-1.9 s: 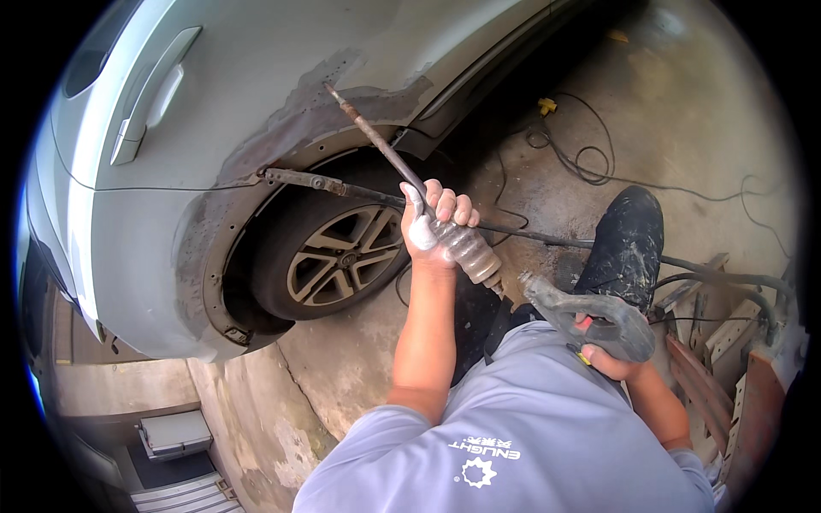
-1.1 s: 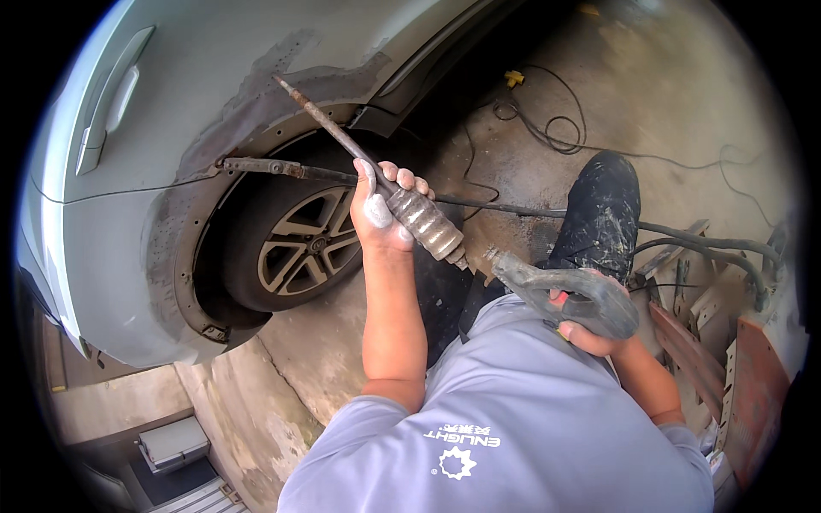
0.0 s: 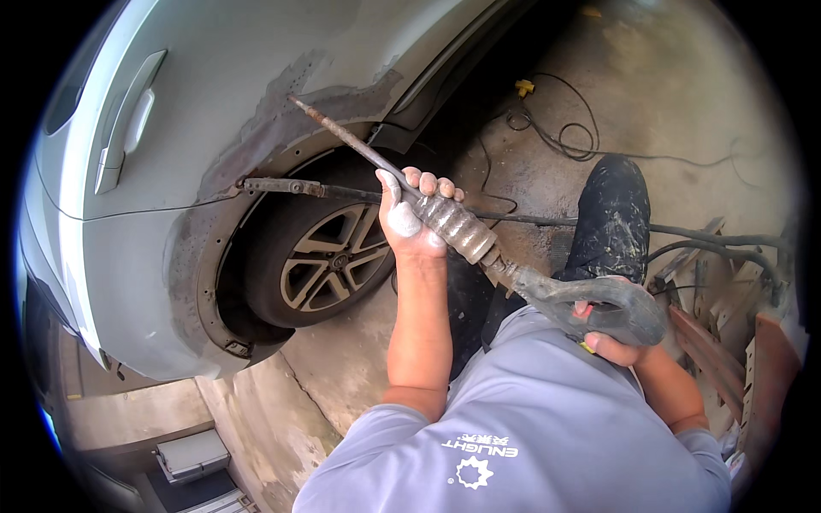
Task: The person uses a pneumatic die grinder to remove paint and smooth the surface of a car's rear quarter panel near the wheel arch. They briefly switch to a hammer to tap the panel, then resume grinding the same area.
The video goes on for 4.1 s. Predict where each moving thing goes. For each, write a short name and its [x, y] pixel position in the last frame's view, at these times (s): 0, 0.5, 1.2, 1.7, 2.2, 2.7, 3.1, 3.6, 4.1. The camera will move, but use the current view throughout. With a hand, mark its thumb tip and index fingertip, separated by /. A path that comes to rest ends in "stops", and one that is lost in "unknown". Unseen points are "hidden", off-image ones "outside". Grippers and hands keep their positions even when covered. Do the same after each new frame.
metal slide-hammer rod with ribbed weight: [402, 183] [394, 178] [386, 191] [390, 195] [398, 199] [399, 186] [402, 186] [399, 188] [389, 194]
left hand: [375, 173]/[410, 185] [354, 165]/[395, 165] [375, 188]/[400, 208] [371, 189]/[405, 203] [367, 183]/[401, 196] [377, 178]/[412, 190] [372, 176]/[410, 184] [365, 177]/[402, 183] [376, 192]/[404, 206]

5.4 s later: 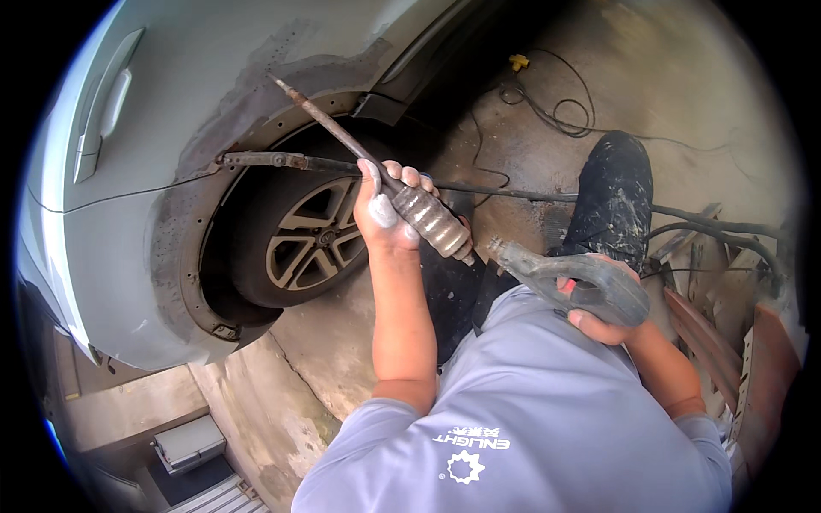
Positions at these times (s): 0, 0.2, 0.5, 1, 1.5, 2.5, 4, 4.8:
metal slide-hammer rod with ribbed weight: [380, 173] [384, 170] [386, 166] [391, 160] [387, 156] [375, 166] [386, 162] [376, 149]
grey welding gun with red trigger: [572, 278] [577, 281] [579, 286] [586, 290] [581, 279] [571, 273] [585, 283] [583, 284]
left hand: [357, 164]/[392, 176] [357, 156]/[393, 166] [360, 152]/[395, 161] [363, 148]/[399, 154] [354, 148]/[394, 153] [358, 166]/[395, 177] [361, 151]/[397, 158] [321, 134]/[365, 129]
right hand: [575, 315]/[570, 285] [578, 320]/[572, 286] [581, 321]/[575, 292] [585, 325]/[582, 292] [581, 314]/[578, 278] [573, 312]/[569, 281] [585, 320]/[579, 288] [584, 325]/[584, 276]

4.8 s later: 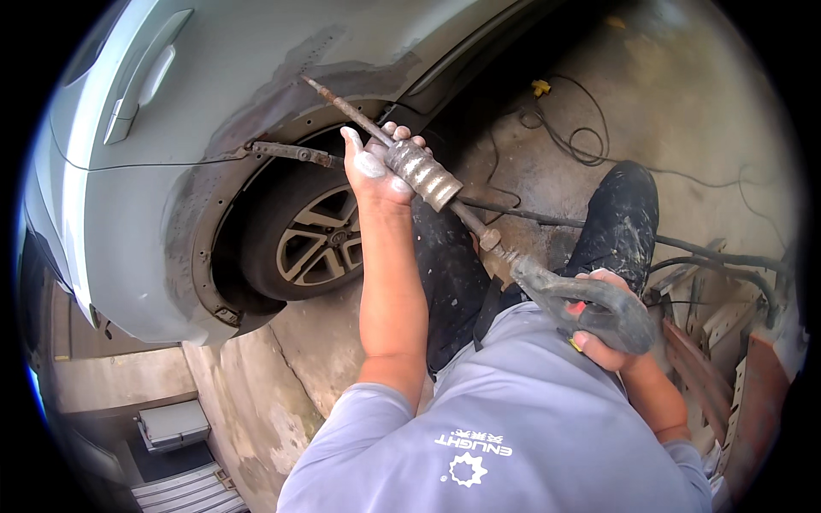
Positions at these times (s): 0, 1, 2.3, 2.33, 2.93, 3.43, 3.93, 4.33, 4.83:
metal slide-hammer rod with ribbed weight: [402, 154] [397, 170] [410, 174] [406, 173] [408, 168] [405, 160] [392, 152] [398, 161] [465, 208]
grey welding gun with red trigger: [582, 300] [572, 296] [580, 306] [579, 305] [584, 310] [585, 311] [578, 299] [562, 275] [549, 280]
left hand: [351, 133]/[394, 133] [387, 166]/[418, 182] [383, 160]/[416, 171] [383, 160]/[417, 171] [384, 159]/[419, 169] [387, 157]/[421, 168] [355, 139]/[396, 141] [393, 162]/[422, 178] [461, 216]/[471, 237]
right hand: [580, 339]/[585, 292] [571, 333]/[569, 303] [578, 341]/[575, 312] [578, 342]/[574, 312] [579, 344]/[582, 309] [582, 344]/[581, 315] [575, 335]/[577, 300] [561, 301]/[566, 271] [552, 293]/[557, 264]

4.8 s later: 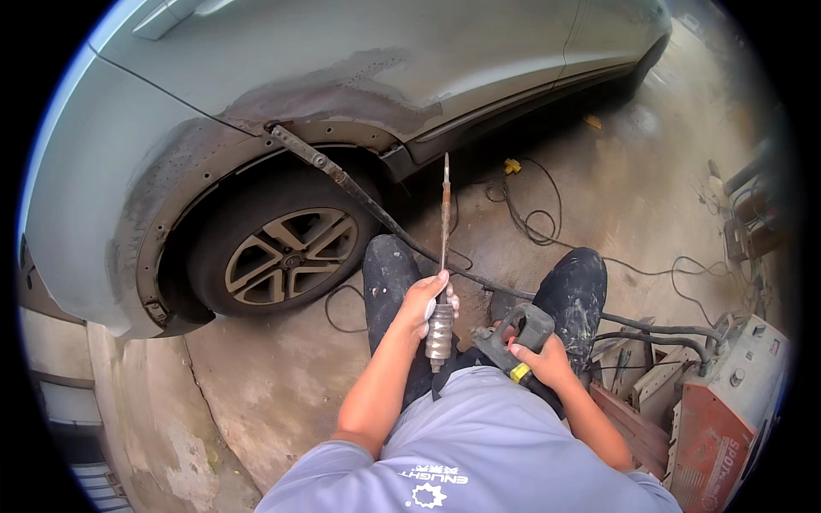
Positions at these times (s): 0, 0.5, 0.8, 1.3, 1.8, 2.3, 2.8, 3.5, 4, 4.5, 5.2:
metal slide-hammer rod with ribbed weight: [444, 263] [439, 302] [434, 275] [426, 345] [412, 364] [421, 342] [424, 334] [431, 315] stops
body hammer with metal handle: hidden hidden [531, 275] [524, 275] [523, 284] [574, 281] [614, 256] [550, 211] [529, 216] [527, 213] [423, 128]
left hand: [444, 269]/[447, 291] [448, 334]/[442, 324] [444, 317]/[442, 305] [437, 364]/[435, 357] [417, 371]/[410, 369] [428, 345]/[418, 348] [423, 358]/[420, 359] [364, 57]/[305, 20] [396, 91]/[353, 46] [423, 128]/[412, 79] [408, 153]/[367, 125]
right hand: [514, 350]/[519, 326] [570, 340]/[572, 343] [538, 335]/[541, 333] [529, 281]/[525, 286] [535, 290]/[534, 295] [587, 267]/[585, 269] [618, 246]/[610, 241] [533, 214]/[536, 205] [513, 220]/[514, 210] [510, 211]/[510, 202] [424, 151]/[421, 129]

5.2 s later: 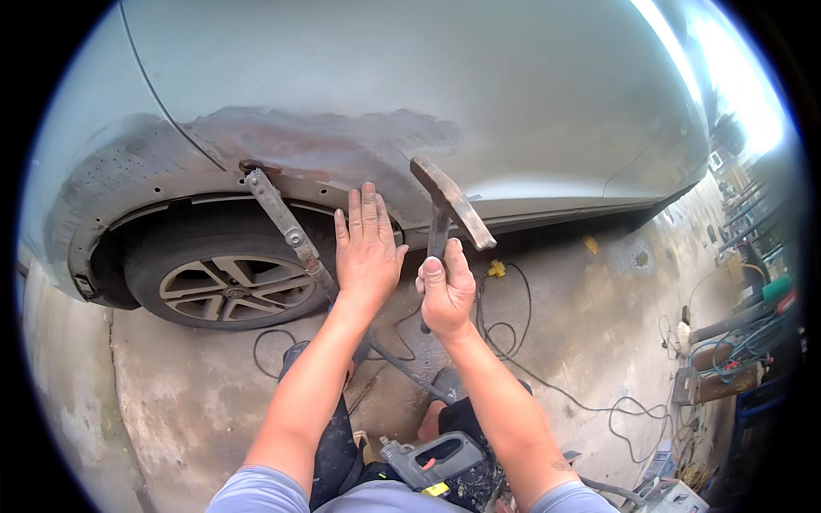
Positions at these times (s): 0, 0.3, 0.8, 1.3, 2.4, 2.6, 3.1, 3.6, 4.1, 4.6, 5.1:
body hammer with metal handle: [439, 237] [429, 216] [426, 215] [414, 206] [436, 190] [440, 193] [436, 189] [480, 332] [502, 390] [477, 398] [470, 395]
left hand: [407, 245]/[375, 196] [404, 241]/[381, 198] [408, 238]/[388, 199] [411, 237]/[389, 200] [410, 232]/[390, 197] [409, 232]/[391, 197] [410, 233]/[391, 197] [415, 238]/[386, 195] [418, 239]/[382, 194] [424, 253]/[393, 209] [372, 345]/[368, 321]
right hand: [428, 264]/[436, 235] [415, 248]/[423, 220] [412, 237]/[421, 213] [401, 233]/[403, 207] [405, 216]/[418, 185] [417, 220]/[430, 195] [411, 218]/[425, 188] [479, 325]/[475, 338] [498, 378]/[501, 380] [473, 412]/[472, 412] [481, 446]/[491, 434]

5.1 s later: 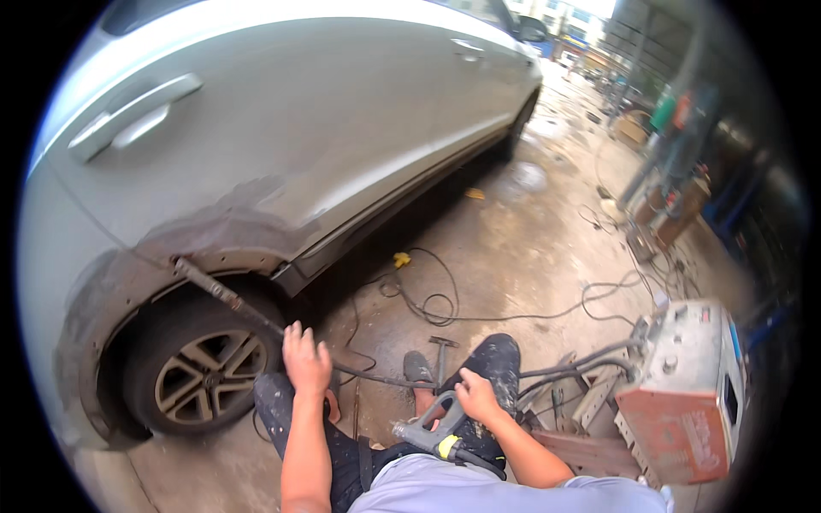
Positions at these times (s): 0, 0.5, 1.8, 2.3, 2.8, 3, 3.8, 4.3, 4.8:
metal slide-hammer rod with ribbed weight: [357, 413] hidden [348, 433] [356, 428] [356, 427] [342, 427] [269, 362] [264, 344] [272, 353]
grey welding gun with red trigger: [432, 423] [416, 440] [411, 437] [419, 428] [411, 432] [402, 435] [470, 429] [484, 441] [452, 447]
left hand: [320, 346]/[308, 330] [286, 417]/[250, 408] [370, 450]/[369, 451] [368, 448]/[362, 449] [373, 450]/[367, 449] [359, 444]/[352, 445] [262, 362]/[290, 374] [250, 337]/[278, 352] [247, 335]/[275, 351]
right hand: [458, 386]/[461, 373] [432, 397]/[435, 384] [413, 444]/[402, 424] [418, 429]/[416, 419] [419, 449]/[402, 431] [410, 450]/[392, 432] [514, 434]/[489, 402] [523, 450]/[504, 414] [494, 454]/[456, 421]

